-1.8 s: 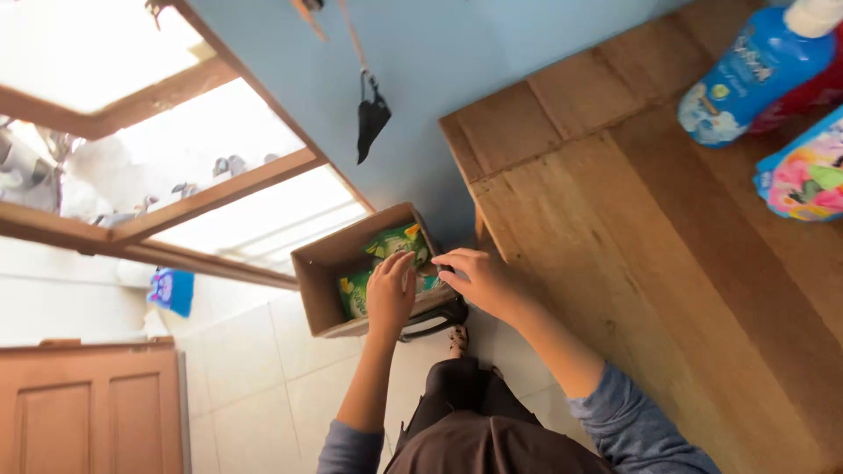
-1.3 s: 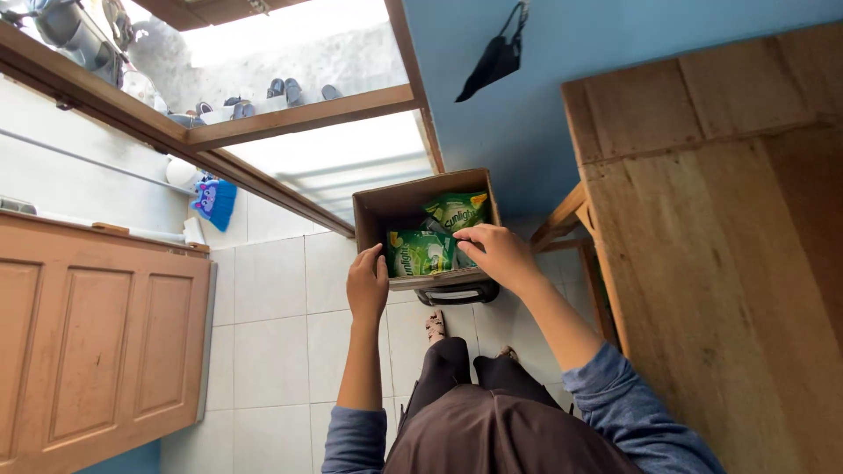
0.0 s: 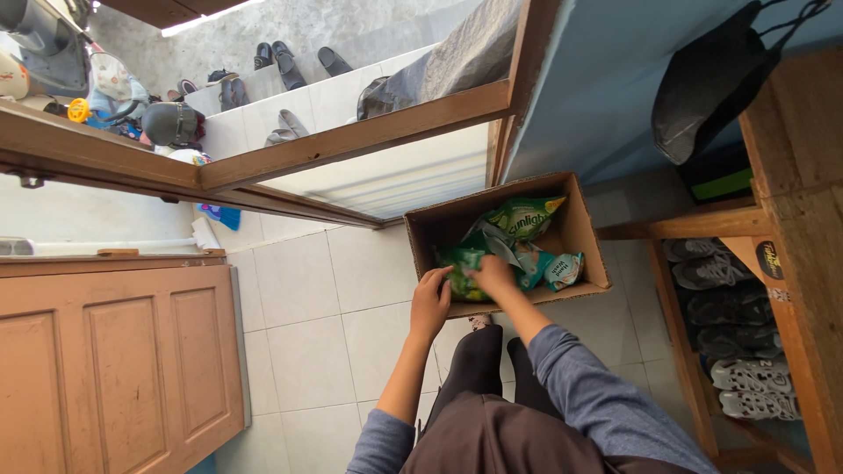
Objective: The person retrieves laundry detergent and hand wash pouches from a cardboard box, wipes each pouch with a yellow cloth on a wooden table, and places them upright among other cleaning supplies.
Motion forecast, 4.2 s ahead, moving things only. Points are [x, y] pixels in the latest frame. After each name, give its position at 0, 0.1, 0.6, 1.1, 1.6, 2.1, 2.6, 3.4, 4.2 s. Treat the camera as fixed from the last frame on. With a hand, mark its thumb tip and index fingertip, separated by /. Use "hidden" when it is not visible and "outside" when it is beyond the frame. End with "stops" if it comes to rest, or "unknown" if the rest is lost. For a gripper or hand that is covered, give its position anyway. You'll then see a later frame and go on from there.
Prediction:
green Sunlight pouch: [462, 269] [481, 259] [467, 267] [471, 274] [476, 275] [473, 268] [471, 268] [477, 271] hidden
green Sunlight pouch: [524, 217] [524, 217] [524, 217] [524, 217] [524, 217] [529, 228] [532, 251] stops
left hand: [448, 281]/[451, 267] [448, 282]/[450, 266] [443, 298]/[452, 282] [448, 298]/[454, 278] [453, 295]/[461, 292] [443, 292]/[459, 284] [439, 290]/[456, 279] [441, 284]/[462, 271] [435, 224]/[487, 237]
right hand: [468, 274]/[482, 273] [447, 284]/[454, 283] [485, 277]/[477, 268] [488, 294]/[496, 285] [495, 264]/[483, 253] [499, 252]/[505, 243] [507, 297]/[511, 293] [484, 232]/[489, 230] [481, 276]/[483, 275]

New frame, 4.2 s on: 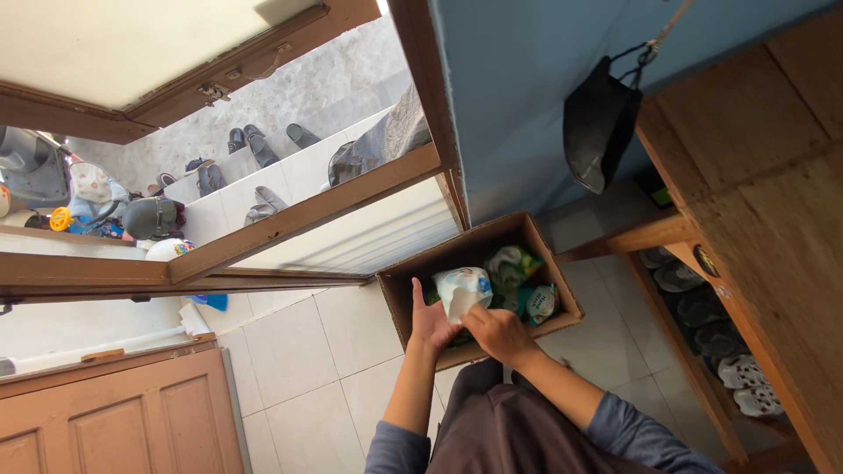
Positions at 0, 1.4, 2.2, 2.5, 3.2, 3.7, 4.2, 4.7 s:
white Klin Pewangi pouch: [462, 291] outside outside outside outside outside stops
left hand: [414, 279]/[467, 281] outside outside outside outside outside outside outside
right hand: [467, 321]/[469, 319] outside outside outside outside outside outside outside

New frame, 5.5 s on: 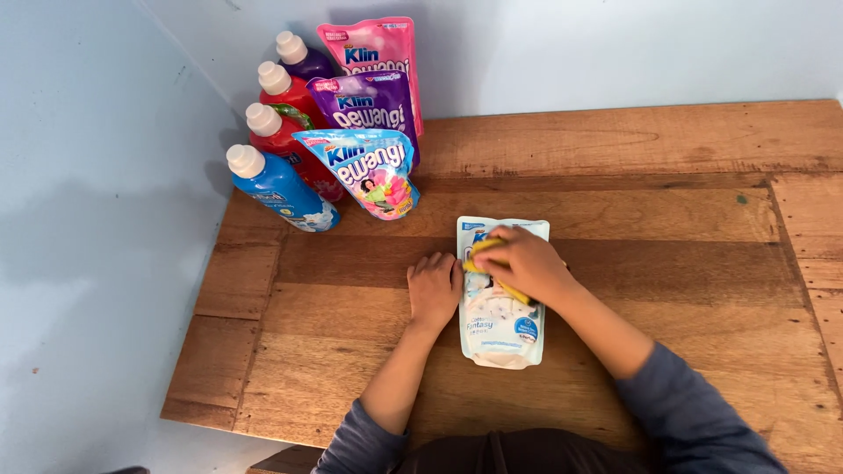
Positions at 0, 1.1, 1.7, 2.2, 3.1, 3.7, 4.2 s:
yellow cloth: [501, 266] [517, 323] [534, 274] [512, 285] [509, 314] [516, 257] [522, 264]
left hand: [458, 263]/[453, 270] [460, 263]/[453, 272] [462, 264]/[455, 271] [461, 263]/[453, 272] [460, 262]/[452, 271] [453, 256]/[454, 267] [451, 255]/[452, 249]
right hand: [479, 272]/[476, 262] [501, 321]/[496, 308] [505, 270]/[507, 259] [493, 288]/[488, 279] [475, 321]/[472, 313] [473, 262]/[476, 255] [481, 275]/[487, 264]

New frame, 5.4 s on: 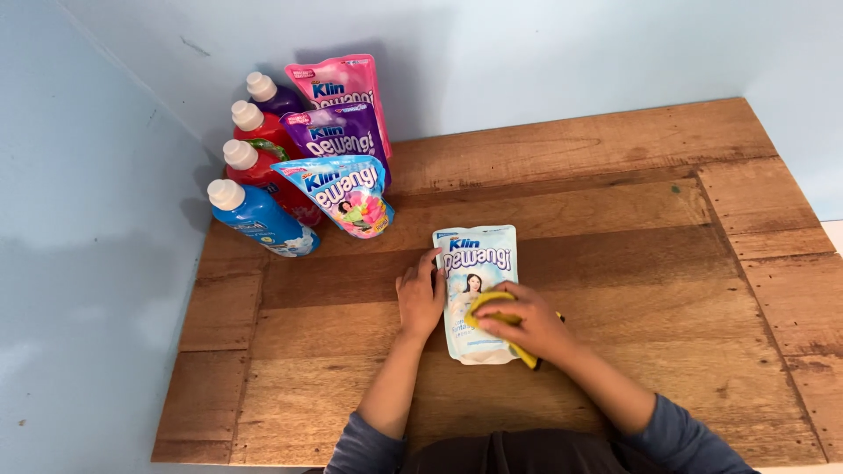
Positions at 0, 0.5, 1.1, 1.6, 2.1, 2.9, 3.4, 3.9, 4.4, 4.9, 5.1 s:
yellow cloth: [506, 324] [472, 340] [483, 236] [508, 335] [515, 243] [483, 274] [482, 265] [477, 273] [475, 250] [489, 340] [477, 333]
left hand: [442, 273]/[438, 251] [405, 260]/[402, 247] [433, 269]/[427, 253] [437, 272]/[435, 254] [438, 273]/[441, 257] [426, 265]/[435, 262] [331, 255]/[293, 254] [281, 250]/[250, 217] [359, 270]/[327, 248] [402, 271]/[396, 244] [411, 274]/[409, 250]
right hand: [480, 327]/[476, 317] [429, 365]/[436, 353] [447, 233]/[452, 227] [480, 352]/[474, 339] [483, 241]/[483, 234] [451, 298]/[449, 294] [450, 262]/[451, 254] [448, 277]/[445, 271] [440, 263]/[440, 257] [451, 366]/[453, 357] [446, 355]/[448, 348]

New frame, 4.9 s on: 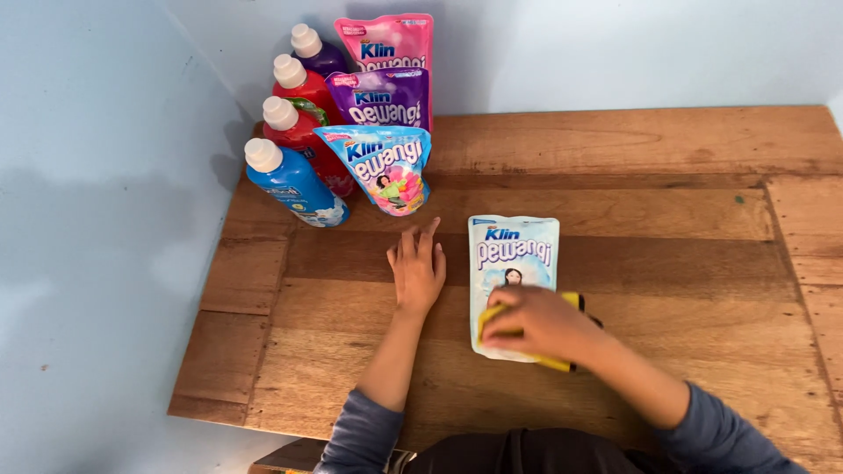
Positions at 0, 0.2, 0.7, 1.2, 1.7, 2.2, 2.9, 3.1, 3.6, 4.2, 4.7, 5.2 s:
white Klin Pewangi pouch: [512, 286] [512, 286] [513, 285] [511, 286] [517, 281] [517, 281] [517, 281] [517, 281] [517, 281] [513, 280] [524, 282] [520, 256]
yellow cloth: [529, 329] [516, 320] [519, 242] [521, 327] [522, 219] [535, 330] [545, 232] [508, 321] [534, 222] [625, 270] [623, 259] [625, 255]
left hand: [437, 247]/[434, 219] [445, 251]/[447, 226] [469, 267]/[472, 246] [464, 261]/[466, 239] [457, 253]/[465, 236] [454, 250]/[464, 236] [455, 252]/[466, 237] [455, 252]/[465, 238] [461, 254]/[465, 246] [480, 256]/[466, 271] [500, 250]/[491, 266] [554, 251]/[541, 256]
right hand: [488, 352]/[489, 342] [481, 340]/[483, 332] [482, 237]/[485, 229] [487, 350]/[483, 343] [482, 226]/[488, 222] [498, 343]/[497, 339] [506, 218]/[507, 215] [473, 334]/[468, 326] [499, 213]/[504, 204] [583, 277]/[615, 238] [597, 272]/[614, 237] [605, 267]/[615, 233]

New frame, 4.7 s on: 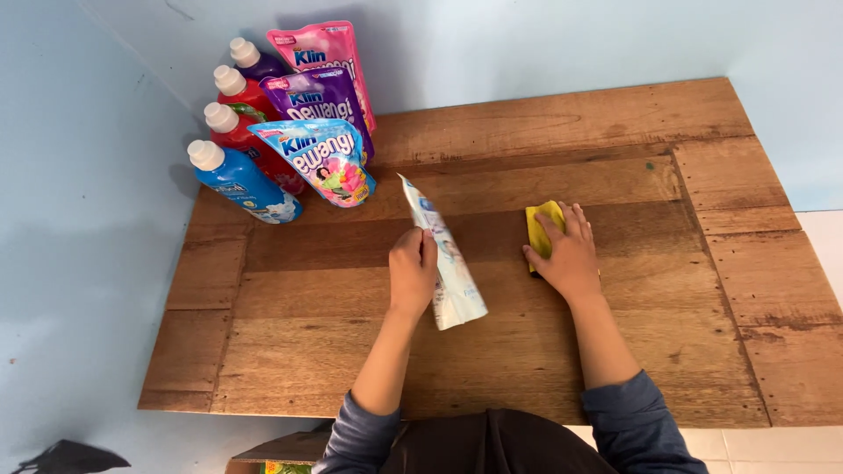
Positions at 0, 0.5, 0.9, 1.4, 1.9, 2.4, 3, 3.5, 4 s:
white Klin Pewangi pouch: [445, 257] [452, 238] [470, 244] [483, 223] [479, 226] [489, 223] [489, 234] stops
yellow cloth: [549, 234] [551, 231] [572, 229] [572, 226] [572, 225] [574, 226] [496, 210] [442, 219] [443, 214]
left hand: [427, 232]/[423, 248] [486, 232]/[476, 238] [470, 303]/[436, 248] [434, 268]/[442, 237] [422, 235]/[419, 232] [447, 224]/[434, 196] [450, 238]/[442, 212] [427, 233]/[405, 205] [433, 234]/[409, 208]
right hand: [528, 249]/[539, 215] [535, 244]/[541, 212] [557, 237]/[565, 211] [558, 235]/[564, 211] [558, 234]/[564, 209] [559, 235]/[566, 211] [492, 226]/[489, 196] [426, 229]/[433, 221] [423, 222]/[422, 210]

